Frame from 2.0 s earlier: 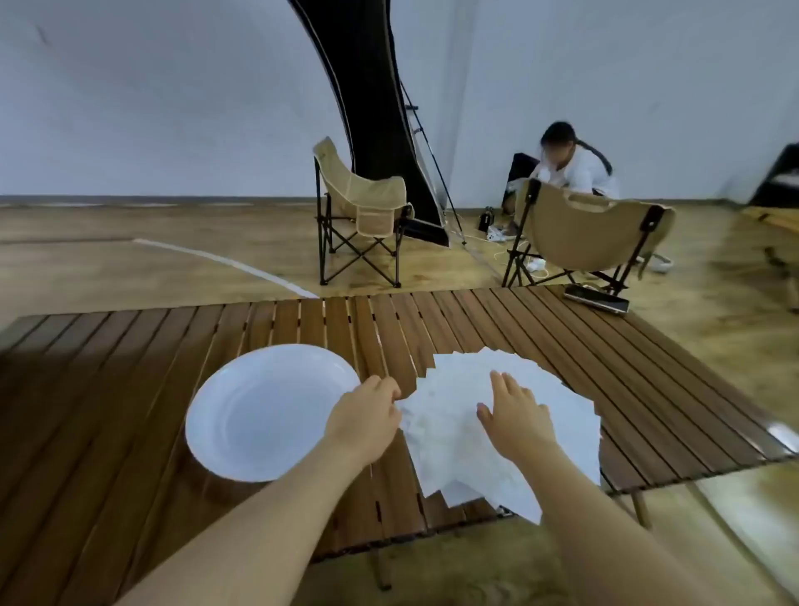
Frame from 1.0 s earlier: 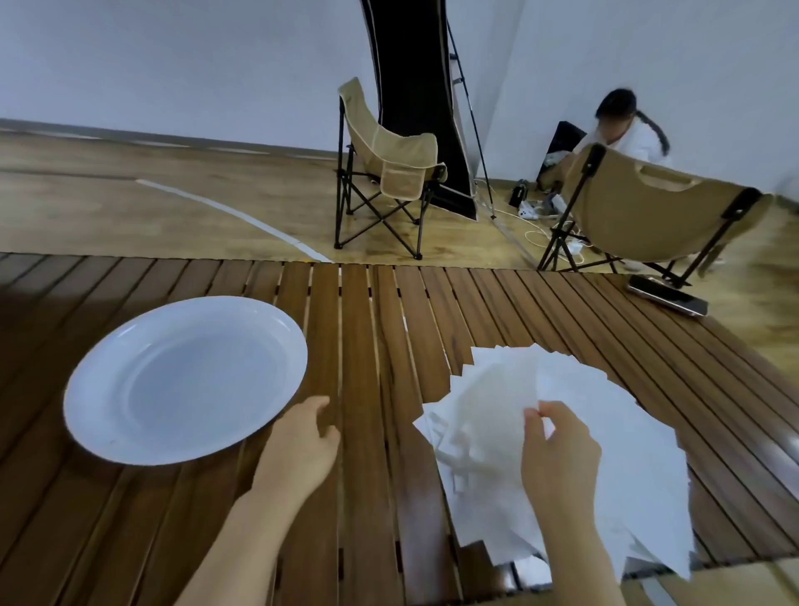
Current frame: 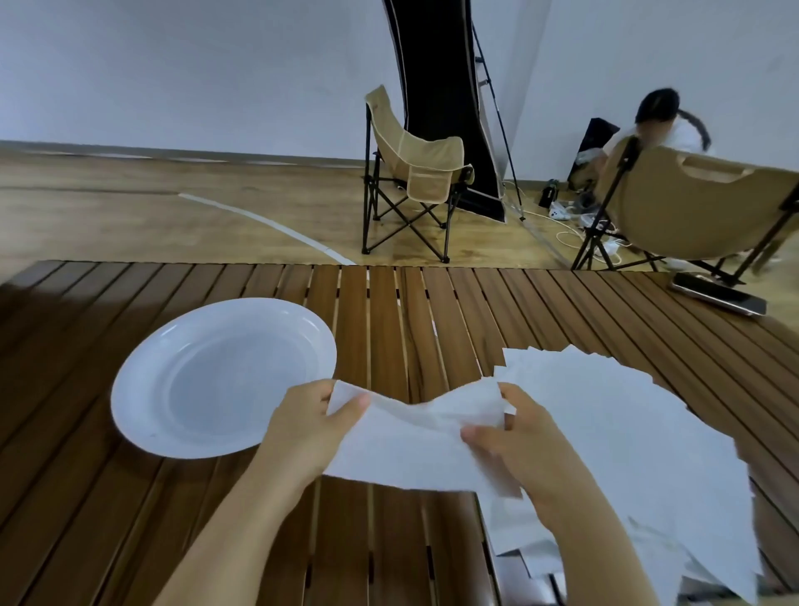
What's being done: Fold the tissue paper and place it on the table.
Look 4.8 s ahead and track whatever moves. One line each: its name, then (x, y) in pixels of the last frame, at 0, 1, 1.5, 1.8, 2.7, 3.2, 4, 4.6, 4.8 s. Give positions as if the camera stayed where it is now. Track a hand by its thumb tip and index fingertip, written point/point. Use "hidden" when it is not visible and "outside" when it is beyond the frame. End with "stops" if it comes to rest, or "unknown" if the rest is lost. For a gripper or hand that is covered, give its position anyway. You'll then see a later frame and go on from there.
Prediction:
white tissue sheet: (418, 444) (385, 473) (386, 471) (386, 463) (333, 494) (333, 494) hidden hidden hidden
white tissue sheet: hidden hidden (561, 409) (510, 362) (447, 432) (392, 447) (386, 466) (384, 475) (384, 477)
left hand: (364, 386)/(355, 388) (336, 424)/(329, 398) (375, 505)/(381, 462) (387, 470)/(385, 438) (397, 440)/(399, 400) (348, 403)/(345, 403) (325, 422)/(326, 425) (315, 438)/(309, 445) (312, 444)/(303, 450)
right hand: (461, 425)/(482, 382) (461, 429)/(462, 416) (569, 431)/(572, 434) (531, 372)/(525, 397) (498, 355)/(486, 362) (463, 409)/(462, 388) (448, 423)/(452, 406) (445, 429)/(447, 414) (447, 428)/(445, 411)

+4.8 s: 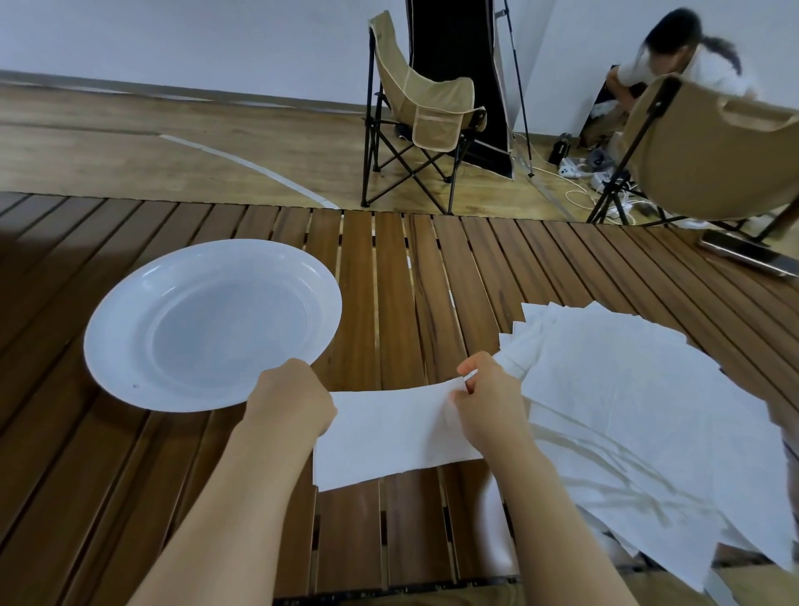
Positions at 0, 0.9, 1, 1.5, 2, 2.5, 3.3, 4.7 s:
white tissue sheet: hidden hidden hidden (534, 338) (469, 366) (414, 377) (431, 346) (409, 434)
left hand: (317, 399)/(307, 405) (335, 395)/(324, 374) (336, 399)/(328, 378) (358, 412)/(347, 358) (415, 380)/(352, 237) (372, 323)/(367, 307) (366, 319)/(365, 323) (357, 396)/(361, 398)
right hand: (464, 385)/(462, 368) (544, 396)/(545, 368) (555, 406)/(557, 379) (551, 325)/(557, 354) (547, 302)/(529, 318) (500, 364)/(498, 328) (525, 329)/(529, 332) (557, 421)/(558, 402)

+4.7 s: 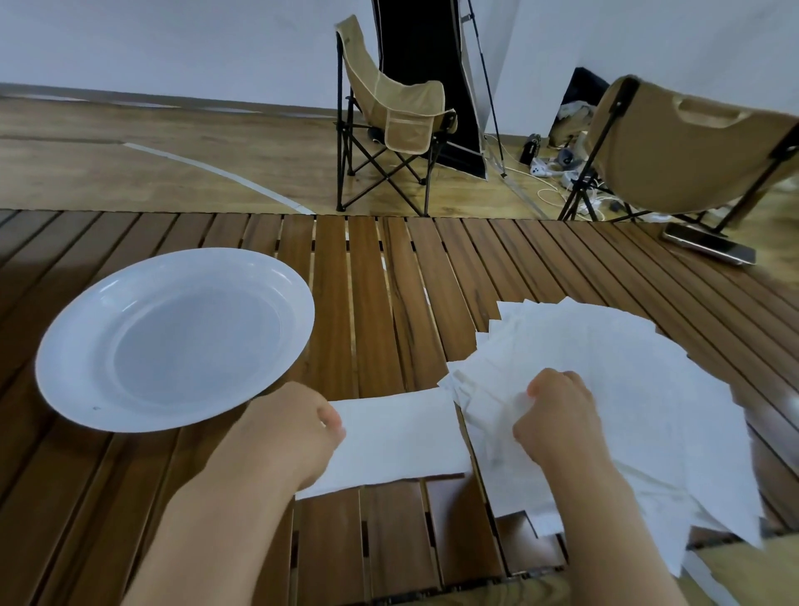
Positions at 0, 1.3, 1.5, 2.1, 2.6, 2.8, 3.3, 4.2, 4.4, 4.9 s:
white tissue sheet: (387, 440) (371, 447) (371, 447) (371, 447) (371, 447) hidden hidden hidden hidden hidden
white tissue sheet: (549, 369) (425, 366) (393, 333) (387, 367) (379, 417) (376, 434) (373, 459) stops
white tissue sheet: hidden hidden hidden hidden hidden hidden hidden (424, 340) (411, 367) (401, 371)
left hand: (332, 404)/(337, 406) (392, 348)/(366, 277) (371, 318)/(338, 232) (339, 332)/(335, 332) (308, 381)/(306, 368) (299, 399)/(297, 376) (312, 390)/(307, 388) (409, 372)/(335, 243) (373, 326)/(340, 253) (372, 354)/(357, 309)
right hand: (534, 416)/(534, 397) (533, 302)/(509, 320) (517, 300)/(494, 322) (480, 341)/(475, 343) (460, 383)/(463, 382) (455, 391)/(457, 378) (526, 384)/(524, 351) (506, 300)/(480, 309) (504, 305)/(491, 311) (470, 362)/(466, 331)

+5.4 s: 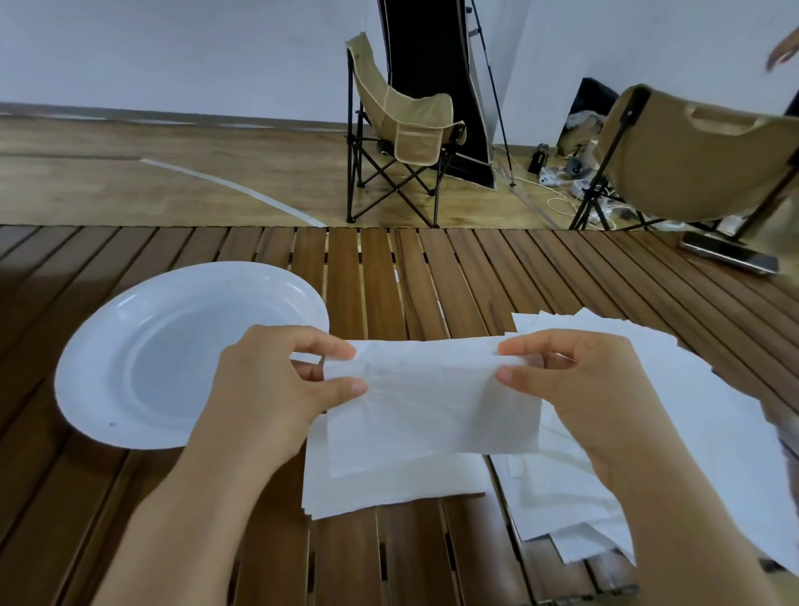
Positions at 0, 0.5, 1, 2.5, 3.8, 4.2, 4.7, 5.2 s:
white tissue sheet: (431, 400) (423, 374) (395, 453) (391, 492) (391, 492) hidden hidden hidden
white tissue sheet: hidden hidden hidden (454, 358) (400, 444) (392, 456) (388, 465) (388, 465)
white tissue sheet: hidden hidden hidden hidden hidden hidden (564, 381) (528, 355)
left hand: (367, 377)/(352, 346) (367, 366)/(357, 365) (323, 412)/(313, 404) (441, 432)/(366, 286) (327, 403)/(332, 389) (321, 431)/(325, 414) (350, 417)/(340, 384) (344, 418)/(336, 376)
right hand: (496, 375)/(500, 352) (512, 352)/(514, 358) (466, 403)/(475, 380) (528, 311)/(507, 313) (475, 405)/(472, 394) (464, 410)/(465, 390) (557, 432)/(540, 410) (551, 345)/(542, 353)

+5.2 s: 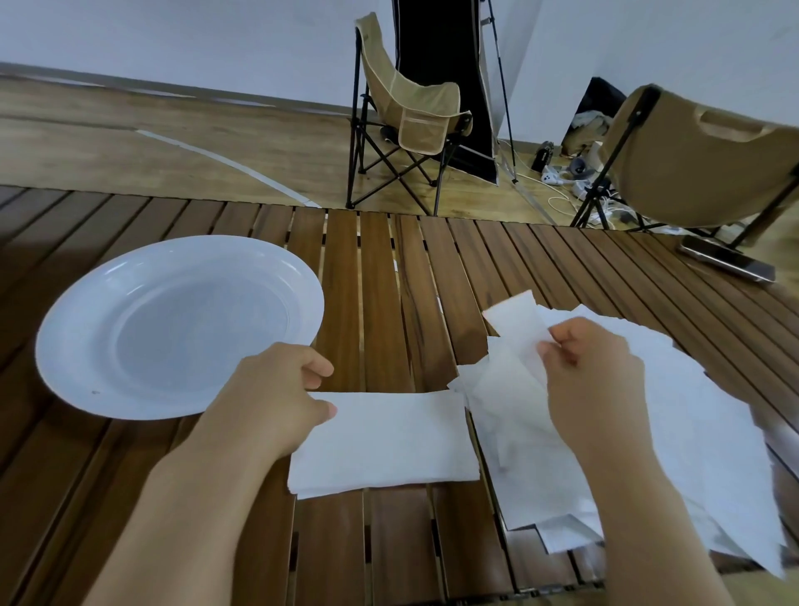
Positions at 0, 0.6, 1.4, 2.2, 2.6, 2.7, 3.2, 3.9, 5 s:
white tissue sheet: (527, 344) (440, 353) (412, 357) (388, 438) stops
white tissue sheet: hidden hidden hidden hidden hidden hidden hidden (566, 384) (449, 335)
left hand: (335, 398)/(330, 356) (401, 346)/(362, 256) (355, 327)/(352, 326) (314, 393)/(312, 384) (329, 376)/(326, 368) (335, 374)/(332, 363) (337, 377)/(340, 370) (347, 385)/(342, 400) (385, 337)/(372, 290)
right hand: (550, 336)/(540, 344) (526, 309)/(508, 313) (488, 333)/(486, 338) (461, 393)/(466, 392) (553, 398)/(545, 373) (565, 401)/(557, 378) (573, 399)/(564, 394) (556, 399)/(560, 394) (500, 309)/(495, 305)

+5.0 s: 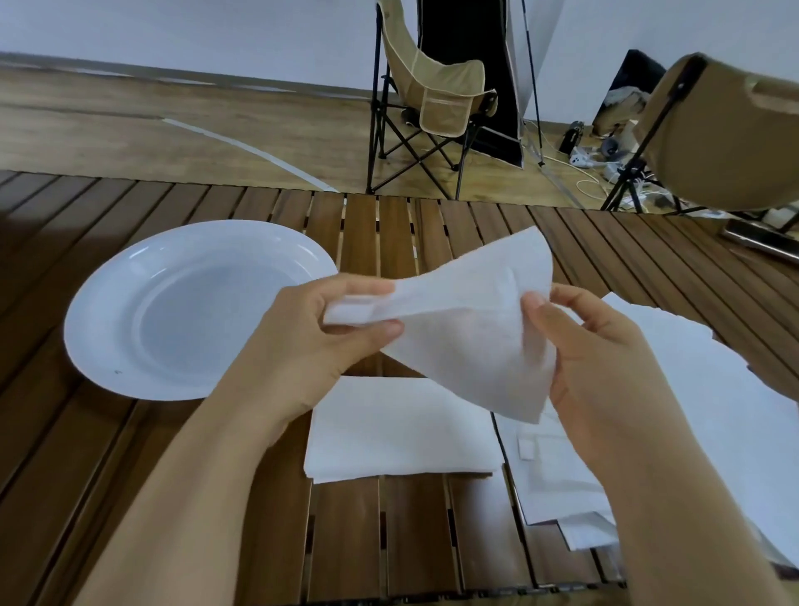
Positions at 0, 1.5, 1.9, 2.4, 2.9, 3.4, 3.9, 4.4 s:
white tissue sheet: (468, 322) (402, 423) stops
white tissue sheet: hidden hidden hidden hidden hidden hidden (564, 385) (540, 377)
left hand: (401, 324)/(389, 275) (317, 389)/(330, 386) (330, 367)/(317, 363) (345, 356)/(340, 347) (346, 356)/(340, 340) (347, 358)/(339, 340) (349, 358)/(339, 342) (349, 356)/(344, 338)
right hand: (523, 296)/(518, 292) (491, 393)/(489, 373) (542, 392)/(523, 369) (566, 401)/(552, 388) (564, 405)/(558, 399) (566, 412)/(562, 401) (575, 411)/(572, 403) (560, 366)/(565, 376)

